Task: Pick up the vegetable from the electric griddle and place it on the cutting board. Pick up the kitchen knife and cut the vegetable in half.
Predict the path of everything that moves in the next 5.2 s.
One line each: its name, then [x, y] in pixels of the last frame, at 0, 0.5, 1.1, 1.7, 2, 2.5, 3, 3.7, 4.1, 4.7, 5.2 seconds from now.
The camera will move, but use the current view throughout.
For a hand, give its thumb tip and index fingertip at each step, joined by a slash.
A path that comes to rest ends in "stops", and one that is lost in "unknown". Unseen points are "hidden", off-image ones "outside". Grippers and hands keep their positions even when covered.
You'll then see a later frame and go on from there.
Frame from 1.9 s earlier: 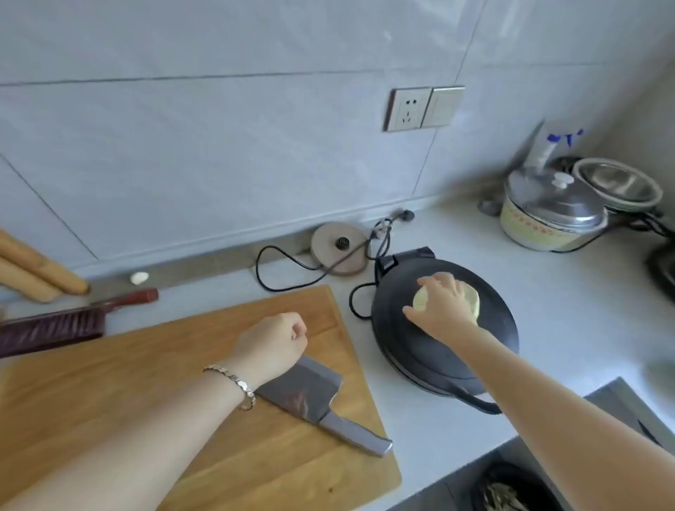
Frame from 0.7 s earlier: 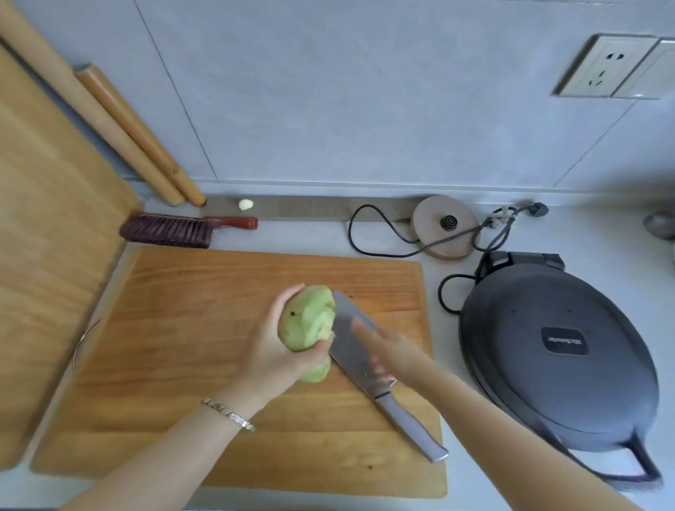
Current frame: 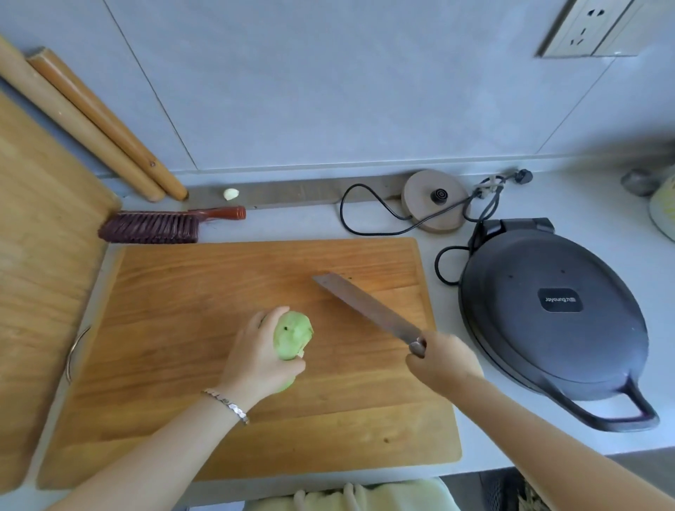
peeled green vegetable: [290, 342] [324, 319] [325, 341] [312, 318] [321, 317] [318, 330] [325, 325] [324, 323] stops
steel kitchen cleaver: [378, 313] [399, 271] [399, 266] [357, 287] [365, 287] [372, 282] [348, 304] [343, 309] [331, 307] [334, 300] [347, 299]
left hand: [302, 356]/[289, 303] [320, 373]/[325, 318] [320, 325]/[316, 346] [306, 316]/[289, 299] [321, 331]/[313, 291] [288, 381]/[320, 342] [344, 349]/[326, 305] [330, 359]/[316, 310] [332, 357]/[317, 309] [332, 356]/[318, 308] [325, 350]/[312, 318]
right hand: [417, 350]/[423, 356] [424, 327]/[434, 331] [423, 323]/[434, 328] [396, 310]/[415, 342] [399, 304]/[417, 342] [403, 299]/[420, 337] [381, 316]/[400, 356] [371, 324]/[391, 364] [361, 333]/[387, 369] [358, 314]/[374, 351] [380, 320]/[410, 346]

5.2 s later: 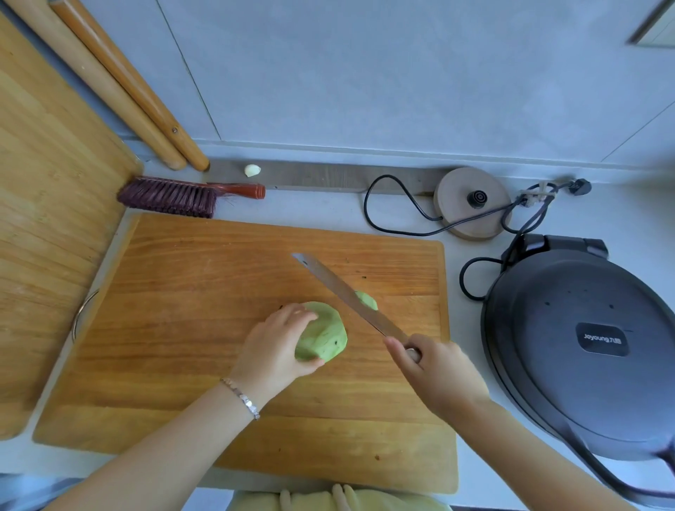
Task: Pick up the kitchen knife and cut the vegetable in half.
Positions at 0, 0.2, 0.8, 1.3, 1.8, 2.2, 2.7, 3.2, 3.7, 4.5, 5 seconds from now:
peeled green vegetable: [319, 333] [305, 328] stops
steel kitchen cleaver: [356, 302] [365, 326] [381, 335] [401, 315] [414, 294] [401, 302] [393, 300] [385, 304] [378, 297] [365, 298] [396, 286]
left hand: [324, 355]/[316, 318] [321, 297]/[316, 289] [374, 298]/[372, 300] [313, 233]/[326, 229] [350, 313]/[358, 300] [372, 316]/[368, 310] [370, 316]/[365, 310] [367, 317]/[358, 316] [359, 315]/[355, 316] [343, 309]/[345, 309] [352, 292]/[371, 280]
right hand: [388, 335]/[417, 369] [394, 351]/[431, 360] [403, 359]/[447, 365] [438, 350]/[473, 387] [437, 318]/[440, 366] [424, 328]/[431, 375] [417, 325]/[425, 373] [405, 331]/[416, 374] [401, 324]/[411, 367] [385, 329]/[393, 368] [420, 315]/[439, 355]

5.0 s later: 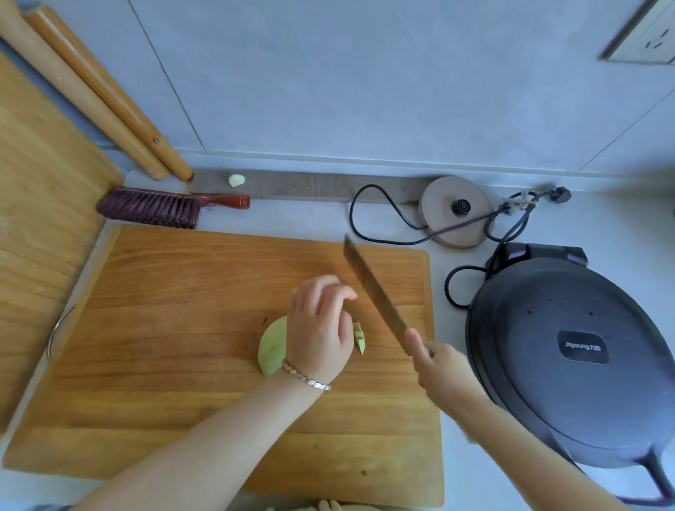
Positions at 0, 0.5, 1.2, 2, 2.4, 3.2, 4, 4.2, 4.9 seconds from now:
peeled green vegetable: [275, 347] [275, 347] [300, 355] [278, 341] [282, 340] [283, 335] [283, 334] [283, 334] [279, 340]
steel kitchen cleaver: [380, 298] [378, 330] [369, 312] [310, 316] [306, 308] [284, 306] [302, 321] [303, 315] [274, 319]
left hand: [335, 305]/[353, 294] [384, 288]/[363, 298] [311, 377]/[307, 318] [290, 346]/[256, 338] [296, 349]/[265, 310] [295, 346]/[265, 308] unknown
right hand: [403, 327]/[423, 367] [408, 350]/[441, 360] [396, 332]/[403, 385] [349, 338]/[374, 387] [338, 324]/[363, 369] [316, 331]/[341, 370] [322, 333]/[355, 367] [327, 330]/[358, 366] [309, 339]/[341, 379]

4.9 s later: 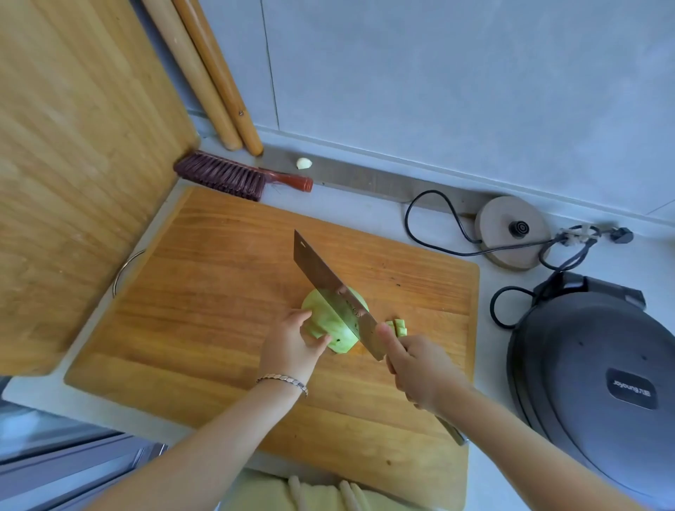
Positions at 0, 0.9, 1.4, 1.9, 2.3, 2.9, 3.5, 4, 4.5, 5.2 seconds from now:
peeled green vegetable: [333, 319] [336, 316] [338, 326] [338, 326] [342, 323] [332, 320] [335, 316] [335, 315] [339, 317] [347, 329]
steel kitchen cleaver: [340, 297] [329, 304] [349, 330] [361, 310] [401, 277] [345, 295] [309, 299] [309, 301] [317, 289] [409, 288]
right hand: [372, 322]/[394, 366] [355, 337]/[375, 378] [358, 334]/[383, 372] [381, 318]/[396, 366] [432, 306]/[438, 359] [380, 323]/[401, 373] [342, 335]/[365, 382] [335, 336]/[356, 375] [350, 323]/[369, 365] [435, 320]/[440, 367]

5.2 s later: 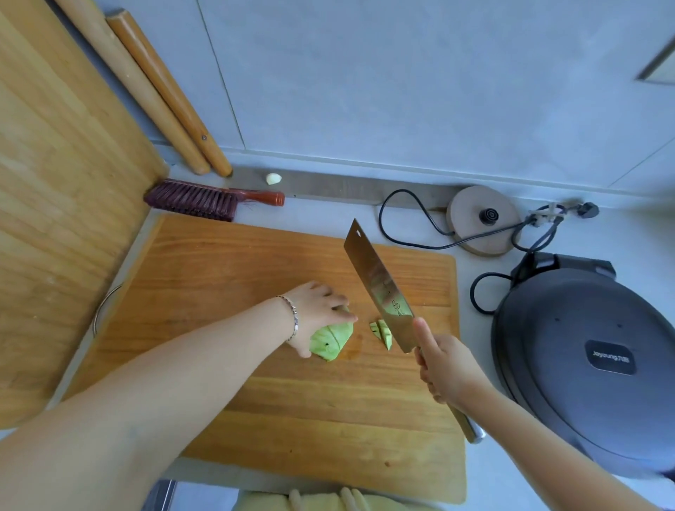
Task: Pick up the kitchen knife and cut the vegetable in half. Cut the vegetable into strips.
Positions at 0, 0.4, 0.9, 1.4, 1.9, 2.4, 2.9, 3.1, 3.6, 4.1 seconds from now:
peeled green vegetable: [330, 336] [313, 321] [311, 324] [355, 373] [347, 377] [358, 368] [353, 341] [356, 339] [355, 339] [350, 340]
steel kitchen cleaver: [382, 288] [360, 300] [381, 306] [396, 317] [390, 319] [381, 334] [385, 319] [375, 317] [359, 313] [363, 313]
green vegetable half: hidden hidden hidden [306, 320] [316, 319] [288, 314] stops
left hand: [311, 352]/[358, 310] [311, 366]/[317, 319] [312, 365]/[314, 329] [362, 380]/[350, 337] [314, 323]/[328, 291] [369, 396]/[354, 344] [346, 388]/[346, 350] [345, 382]/[346, 346] [346, 381]/[349, 344] [350, 378]/[343, 343]
right hand: [410, 316]/[421, 362] [389, 327]/[399, 372] [410, 333]/[422, 380] [426, 346]/[440, 393] [420, 347]/[433, 396] [411, 359]/[426, 406] [412, 346]/[426, 391] [403, 343]/[420, 387] [387, 350]/[408, 391] [394, 341]/[408, 383]

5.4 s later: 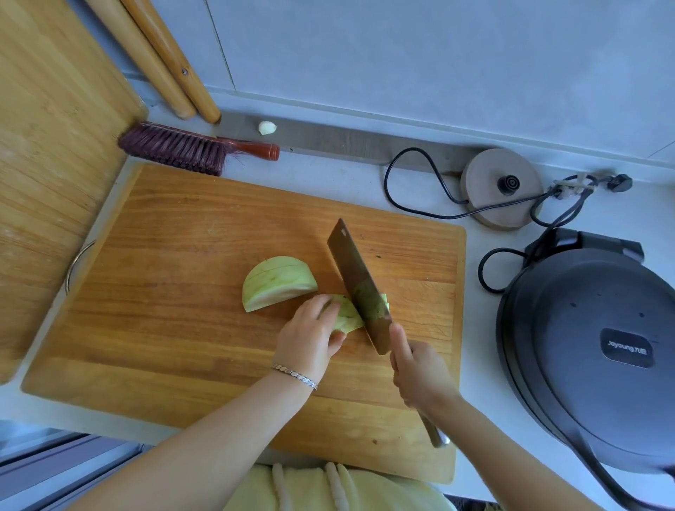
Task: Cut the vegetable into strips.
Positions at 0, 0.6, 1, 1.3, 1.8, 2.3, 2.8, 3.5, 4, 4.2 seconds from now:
steel kitchen cleaver: [362, 288] [358, 293] [355, 297] [357, 289] [359, 293] [352, 299] [365, 292] [349, 300] [374, 289] [378, 287]
left hand: [342, 353]/[338, 316] [342, 354]/[335, 318] [341, 354]/[334, 320] [337, 350]/[333, 316] [338, 356]/[336, 320] [339, 357]/[336, 320] [336, 357]/[335, 320] [337, 358]/[336, 320] [345, 356]/[345, 319] [345, 338]/[339, 304]
right hand: [388, 323]/[394, 369] [391, 327]/[406, 374] [386, 336]/[409, 382] [384, 325]/[394, 370] [391, 327]/[405, 376] [382, 336]/[403, 379] [398, 329]/[412, 378] [379, 337]/[399, 381] [405, 328]/[419, 378] [410, 329]/[423, 379]

